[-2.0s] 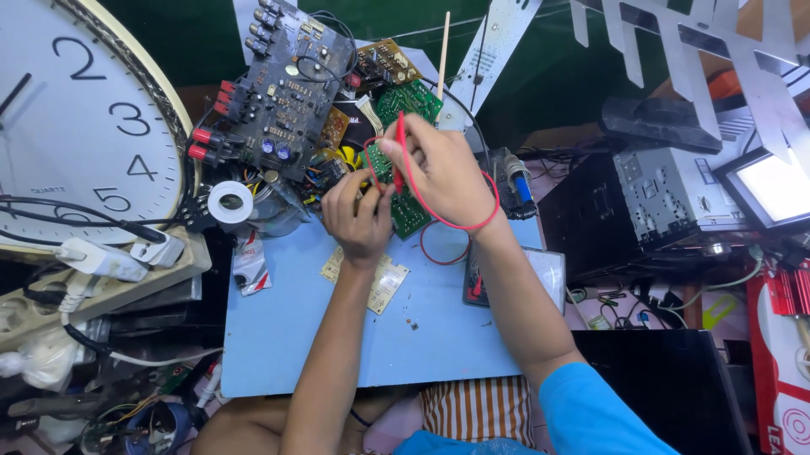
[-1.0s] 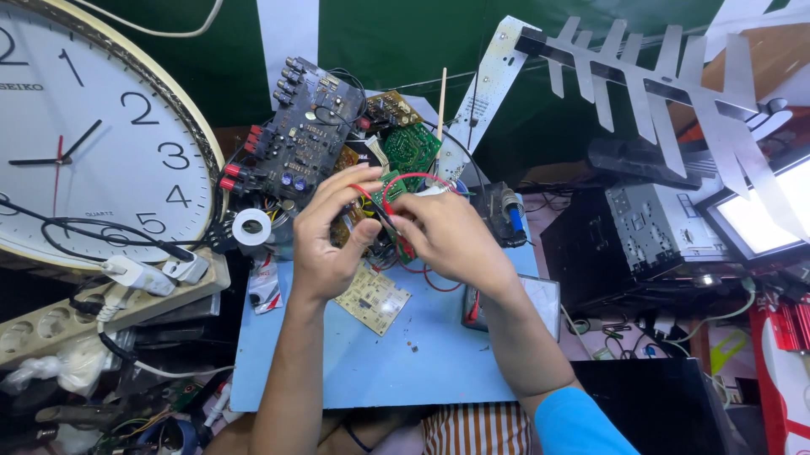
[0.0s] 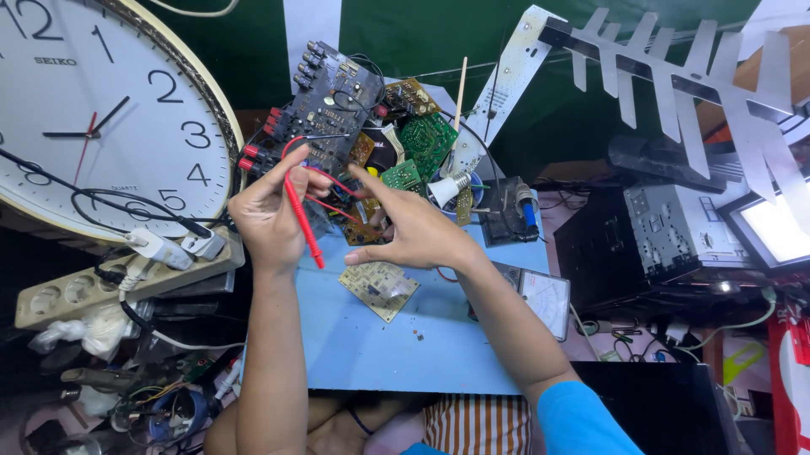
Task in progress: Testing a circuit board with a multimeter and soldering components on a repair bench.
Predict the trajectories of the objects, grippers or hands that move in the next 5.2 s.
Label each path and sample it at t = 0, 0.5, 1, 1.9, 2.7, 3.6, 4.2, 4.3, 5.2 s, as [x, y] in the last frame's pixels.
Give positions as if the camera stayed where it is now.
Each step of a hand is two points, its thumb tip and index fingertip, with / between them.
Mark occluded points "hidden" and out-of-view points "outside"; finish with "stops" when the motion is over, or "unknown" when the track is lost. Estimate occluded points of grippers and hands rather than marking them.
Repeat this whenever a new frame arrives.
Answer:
red multimeter probe: [302, 221] [243, 224] [315, 260] [311, 252] stops
small rectangular green circuit board: [406, 187] [406, 187] [406, 187] [411, 207] stops
blue soldering iron: [529, 214] [529, 214] [529, 214] [529, 214] hidden hidden hidden hidden [488, 224]
left hand: [304, 167]/[306, 149] [272, 164]/[271, 146] [335, 259]/[333, 246] [379, 214]/[371, 206] [508, 226]/[513, 223] [517, 223]/[529, 220] [516, 225]/[532, 225] [519, 223]/[533, 223] [500, 224]/[512, 213]
right hand: [346, 264]/[351, 169] [365, 256]/[360, 263] [398, 273]/[373, 231] [410, 197]/[410, 168] [507, 128]/[516, 122] [545, 112]/[553, 111] [542, 110]/[547, 111] [541, 110]/[546, 111] [552, 111]/[554, 112]

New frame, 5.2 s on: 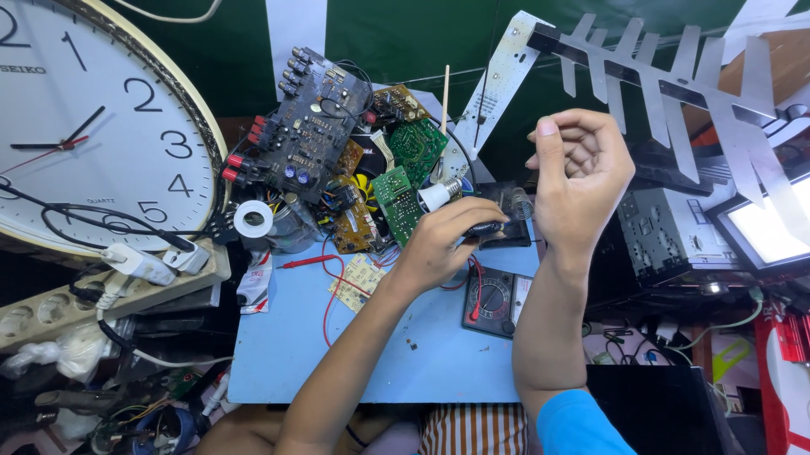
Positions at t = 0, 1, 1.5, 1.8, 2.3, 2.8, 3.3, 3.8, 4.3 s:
blue soldering iron: [483, 229] [433, 166] [450, 148] [453, 147] [453, 144] [453, 144] [481, 130] [449, 134] [444, 133]
left hand: [496, 229]/[508, 218] [431, 151]/[393, 111] [454, 151]/[447, 148] [452, 148]/[450, 144] [452, 148]/[447, 148] [451, 144]/[450, 140] [380, 184]/[376, 183] [387, 210]/[374, 204] [387, 212]/[377, 212]
right hand: [548, 115]/[550, 115] [432, 183]/[429, 169] [432, 168]/[442, 170] [441, 167]/[445, 170] [441, 162]/[443, 168] [443, 156]/[447, 158] [465, 125]/[471, 126] [426, 142]/[436, 129] [419, 138]/[431, 131]

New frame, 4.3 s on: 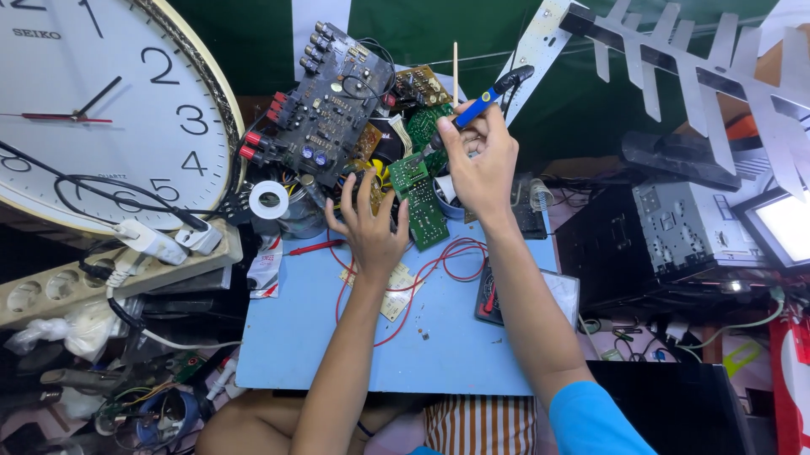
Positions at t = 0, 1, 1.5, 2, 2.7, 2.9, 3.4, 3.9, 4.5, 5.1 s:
small rectangular green circuit board: [419, 202] [401, 206] [392, 202] [384, 200] [389, 205] [391, 206] [391, 205] [395, 196] stops
blue soldering iron: [471, 114] [505, 106] [504, 108] [473, 118] [463, 121] [459, 123] [470, 117] [481, 114] [483, 113] [473, 115]
left hand: [404, 197]/[393, 197] [376, 202]/[381, 201] [368, 193]/[373, 188] [364, 193]/[365, 189] [368, 190]/[368, 185] [373, 192]/[369, 184] [383, 192]/[377, 184] [409, 215]/[385, 183] [402, 211]/[385, 186] [400, 208]/[381, 187]
right hand: [445, 119]/[457, 112] [472, 106]/[488, 96] [475, 104]/[488, 98] [450, 117]/[455, 112] [441, 121]/[447, 117] [438, 124]/[443, 118] [453, 117]/[456, 112] [459, 112]/[464, 106] [461, 111]/[467, 106] [452, 115]/[458, 111]

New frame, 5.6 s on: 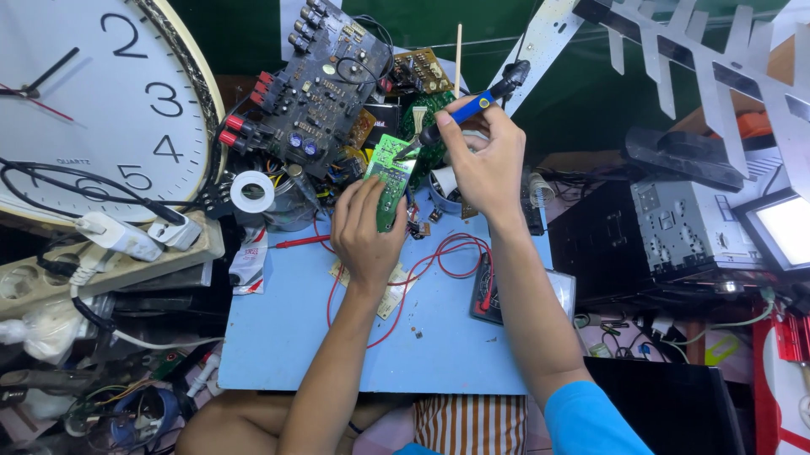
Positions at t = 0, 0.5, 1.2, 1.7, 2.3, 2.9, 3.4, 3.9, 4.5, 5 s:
blue soldering iron: [466, 111] [466, 110] [485, 105] [496, 102] [508, 98] [526, 96] [488, 104] [480, 106] [504, 97] [477, 105]
large dark circuit board with red terminals: [318, 88] [318, 88] [330, 100] stops
left hand: [402, 196]/[384, 183] [404, 197]/[390, 188] [403, 197]/[397, 186] [397, 200]/[381, 177] [400, 210]/[385, 188] [401, 211]/[386, 188] [383, 210]/[372, 185] [384, 204]/[372, 187] [381, 191]/[377, 176] [380, 198]/[369, 183]
right hand: [442, 113]/[448, 108] [443, 111]/[449, 106] [461, 102]/[466, 96] [472, 98]/[477, 96] [481, 95]/[488, 91] [501, 88]/[504, 87] [464, 101]/[467, 101] [459, 106]/[460, 102] [482, 94]/[483, 92] [453, 105]/[455, 102]

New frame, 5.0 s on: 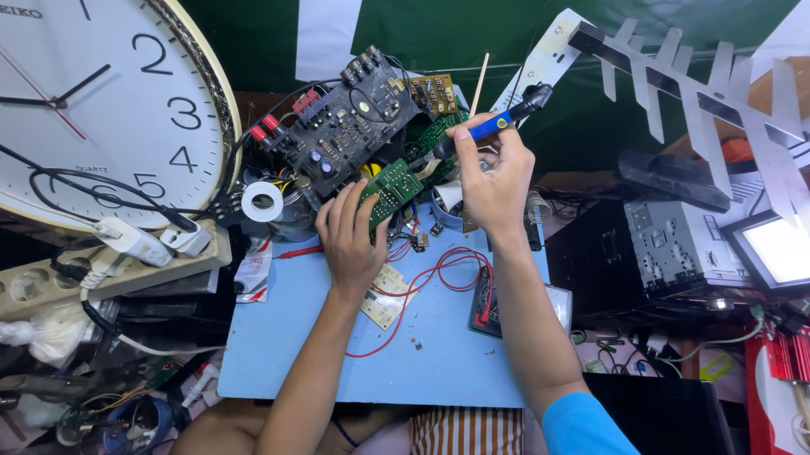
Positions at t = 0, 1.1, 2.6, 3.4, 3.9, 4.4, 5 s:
blue soldering iron: [482, 129] [475, 131] [466, 134] [463, 145] [488, 143] [537, 131] [561, 128]
left hand: [386, 213]/[377, 198] [388, 214]/[388, 198] [388, 215]/[384, 198] [389, 216]/[374, 200] [391, 213]/[374, 187] [401, 219]/[385, 195] [379, 226]/[398, 175]
right hand: [460, 128]/[462, 125] [455, 130]/[456, 127] [444, 132]/[455, 131] [435, 142]/[452, 145] [461, 138]/[468, 140] [513, 114]/[525, 113] [525, 116]/[561, 109]

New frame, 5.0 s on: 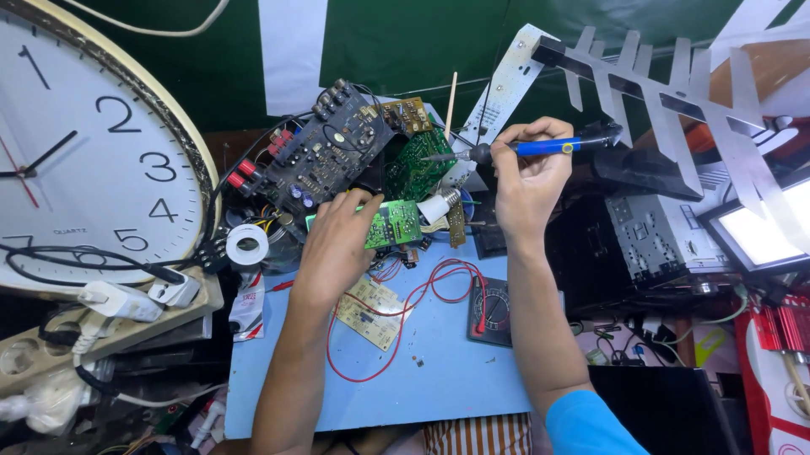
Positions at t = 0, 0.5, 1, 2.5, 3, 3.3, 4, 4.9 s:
small rectangular green circuit board: [381, 225] [381, 227] [373, 222] [399, 223] [393, 237] stops
blue soldering iron: [530, 148] [484, 160] [509, 156] [489, 167] [476, 173] [482, 177] [473, 172] [470, 167]
left hand: [366, 254]/[379, 202] [366, 256]/[376, 209] [361, 250]/[365, 201] [393, 251]/[389, 203] [382, 267]/[383, 217] [382, 264]/[384, 213] stops
right hand: [495, 139]/[528, 130] [459, 167]/[467, 162] [474, 153]/[490, 145] [470, 174]/[485, 157] [449, 174]/[468, 163] [452, 175]/[473, 166] [446, 178]/[463, 173] [444, 177]/[457, 170]

